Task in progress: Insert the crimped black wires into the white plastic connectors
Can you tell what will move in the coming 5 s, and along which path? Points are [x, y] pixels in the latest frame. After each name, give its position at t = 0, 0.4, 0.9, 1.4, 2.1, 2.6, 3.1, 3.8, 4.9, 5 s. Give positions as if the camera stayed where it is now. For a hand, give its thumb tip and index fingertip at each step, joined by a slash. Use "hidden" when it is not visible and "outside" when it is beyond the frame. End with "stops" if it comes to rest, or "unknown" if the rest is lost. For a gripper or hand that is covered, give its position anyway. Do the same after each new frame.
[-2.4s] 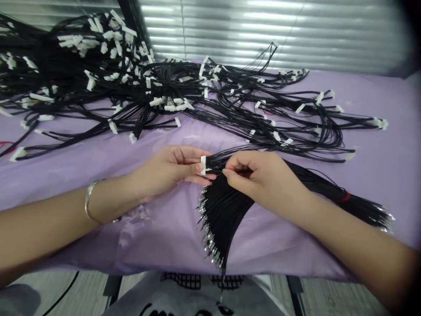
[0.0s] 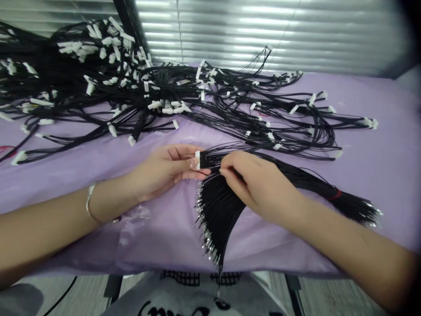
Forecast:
black wire harness with white connectors: [225, 149] [224, 154] [223, 153] [224, 153] [264, 147] [415, 75] hidden hidden [376, 153] [376, 153]
left hand: [203, 163]/[207, 155] [206, 169]/[212, 161] [206, 168]/[210, 159] [206, 168]/[210, 160] [207, 186]/[227, 144] [213, 211]/[223, 178] [213, 210]/[222, 175] [213, 211]/[227, 183] stops
right hand: [224, 172]/[220, 176] [226, 166]/[227, 172] [222, 170]/[225, 175] [220, 168]/[222, 173] [277, 150]/[270, 142] outside/[414, 90] unknown

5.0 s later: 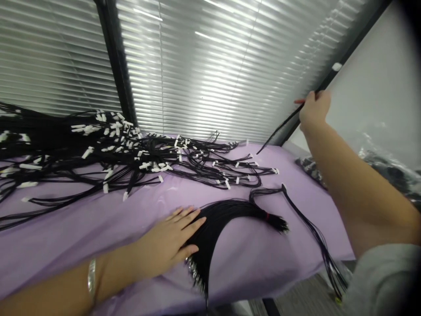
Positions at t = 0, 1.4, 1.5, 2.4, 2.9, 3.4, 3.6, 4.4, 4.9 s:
black wire harness with white connectors: [296, 111] [207, 189] [208, 189] [211, 193] stops
left hand: [197, 247]/[206, 222] [182, 203]/[183, 194] [184, 205]/[185, 198] [190, 214]/[192, 210] stops
right hand: [312, 80]/[287, 93] [199, 212]/[198, 216] [199, 208]/[196, 211] [202, 212]/[203, 219] [201, 214]/[201, 221] stops

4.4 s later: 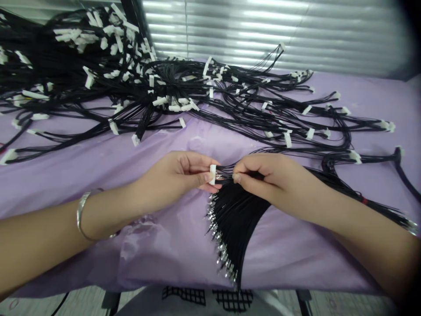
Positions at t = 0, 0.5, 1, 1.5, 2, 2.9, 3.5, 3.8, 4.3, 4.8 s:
black wire harness with white connectors: [263, 150] [262, 150] [262, 151] [263, 151] [261, 152] [262, 152] [262, 152] [263, 150] [263, 150] [231, 165]
right hand: [237, 179]/[237, 189] [236, 178]/[235, 188] [238, 180]/[236, 187] [236, 180]/[238, 189] [236, 178]/[236, 189] [234, 178]/[234, 187] [233, 178]/[229, 184] [231, 174]/[230, 184] [230, 176]/[227, 173] [240, 170]/[237, 175]

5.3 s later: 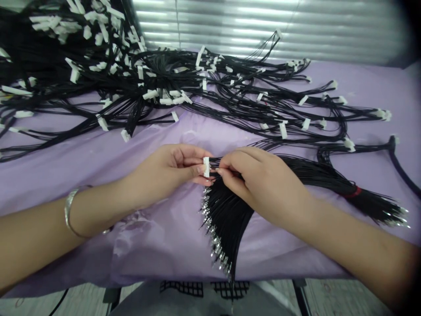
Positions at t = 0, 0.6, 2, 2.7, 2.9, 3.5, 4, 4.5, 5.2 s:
black wire harness with white connectors: [255, 144] [222, 158] [260, 143] [265, 140] [225, 154] [267, 140] [266, 140] [225, 149] [270, 140]
crimped black wire: [218, 169] [221, 165] [215, 167] [219, 171] [228, 160] [222, 164] [221, 164] [223, 161] [226, 160]
left hand: [215, 170]/[218, 162] [215, 169]/[219, 163] [216, 172]/[222, 167] [210, 166]/[211, 156] [211, 166]/[214, 159] [213, 171]/[221, 166] [214, 171]/[220, 166] [209, 161]/[212, 157] [214, 167]/[219, 164]
right hand: [221, 169]/[222, 175] [229, 166]/[226, 168] [218, 167]/[218, 177] [222, 172]/[222, 174] [232, 161]/[226, 162] [226, 166]/[227, 171] [226, 166]/[226, 173] [227, 166]/[223, 166] [231, 163]/[232, 169]

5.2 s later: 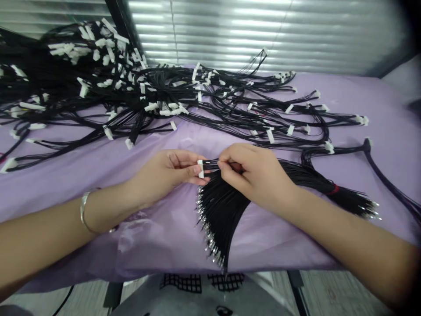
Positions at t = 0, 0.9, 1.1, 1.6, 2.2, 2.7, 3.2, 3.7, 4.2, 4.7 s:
crimped black wire: hidden hidden hidden hidden hidden [217, 183] [215, 169] [219, 167] [219, 167] [216, 172]
left hand: [207, 170]/[212, 167] [208, 170]/[213, 166] [207, 170]/[213, 166] [207, 170]/[213, 167] [208, 165]/[213, 164] [204, 156]/[204, 155] [207, 169]/[211, 162] stops
right hand: [222, 166]/[223, 171] [215, 171]/[215, 176] [219, 170]/[218, 174] [218, 169]/[218, 175] [215, 166]/[214, 170] [218, 181]/[215, 184] [221, 169]/[220, 173] [224, 167]/[225, 175] [223, 166]/[224, 172] [220, 173]/[222, 178]

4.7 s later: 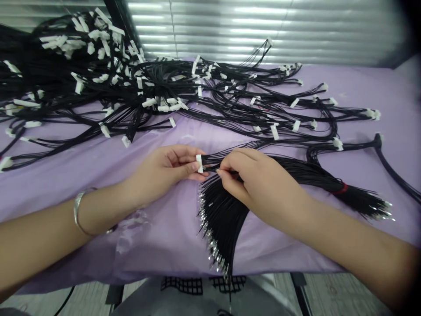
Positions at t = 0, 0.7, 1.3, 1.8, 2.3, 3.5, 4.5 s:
black wire harness with white connectors: [250, 144] [250, 144] [250, 145] [250, 145] [251, 146] [234, 151] [264, 157]
left hand: [206, 167]/[210, 160] [206, 168]/[212, 161] [206, 168]/[212, 161] [207, 168]/[211, 160] [209, 170]/[212, 164] [201, 154]/[203, 148] [203, 156]/[206, 147]
right hand: [221, 172]/[223, 177] [220, 168]/[223, 175] [219, 168]/[222, 176] [218, 168]/[219, 175] [212, 169]/[214, 177] [226, 153]/[221, 145] [223, 194]/[225, 194]

